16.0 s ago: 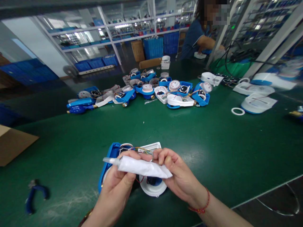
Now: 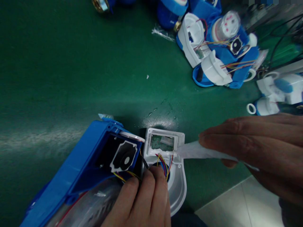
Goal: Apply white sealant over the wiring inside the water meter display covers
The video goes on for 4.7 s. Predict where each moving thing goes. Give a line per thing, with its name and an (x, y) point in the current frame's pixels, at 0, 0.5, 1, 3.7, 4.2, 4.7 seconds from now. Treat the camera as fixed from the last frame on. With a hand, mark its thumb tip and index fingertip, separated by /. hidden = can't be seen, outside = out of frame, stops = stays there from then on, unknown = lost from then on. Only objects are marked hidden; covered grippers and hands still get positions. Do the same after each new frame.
white sealant tube: (208, 151) (256, 119) (234, 136) outside outside (282, 177)
blue water meter body: (88, 180) (88, 180) (108, 183) hidden hidden hidden
blue water meter body: (244, 66) (244, 66) (244, 66) (235, 104) (212, 119) (169, 136)
white meter display cover: (213, 71) (213, 71) (213, 71) (198, 139) (183, 178) (183, 178)

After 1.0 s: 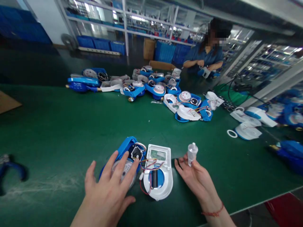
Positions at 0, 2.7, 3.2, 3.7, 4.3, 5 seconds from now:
white sealant tube: (192, 153) (250, 133) (253, 154) (223, 178) (202, 168) (193, 169)
blue water meter body: (123, 163) hidden hidden outside stops
blue water meter body: (206, 111) (197, 134) (190, 146) (150, 154) (122, 182) (93, 190)
white meter display cover: (188, 114) (178, 161) (170, 193) stops
left hand: (125, 186)/(138, 162) (168, 170)/(176, 160) (215, 136)/(215, 130) (152, 145)/(142, 138) (129, 170)/(113, 173) (158, 201)/(158, 207)
right hand: (192, 157)/(191, 155) (248, 136)/(245, 137) (250, 156)/(247, 155) (220, 180)/(215, 176) (197, 171)/(199, 172) (187, 175)/(183, 168)

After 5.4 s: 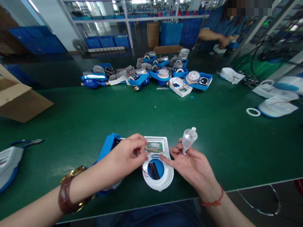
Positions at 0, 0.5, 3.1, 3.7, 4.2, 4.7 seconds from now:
white sealant tube: (188, 140) (184, 137) (157, 143) (163, 141) (160, 140) (165, 138)
left hand: (150, 154)/(141, 157) (143, 156)/(146, 163) unknown
right hand: (186, 147)/(185, 140) (181, 145)/(181, 140) (168, 139)/(157, 140) (173, 136)/(163, 137) (171, 137)/(160, 137) (174, 136)/(166, 135)

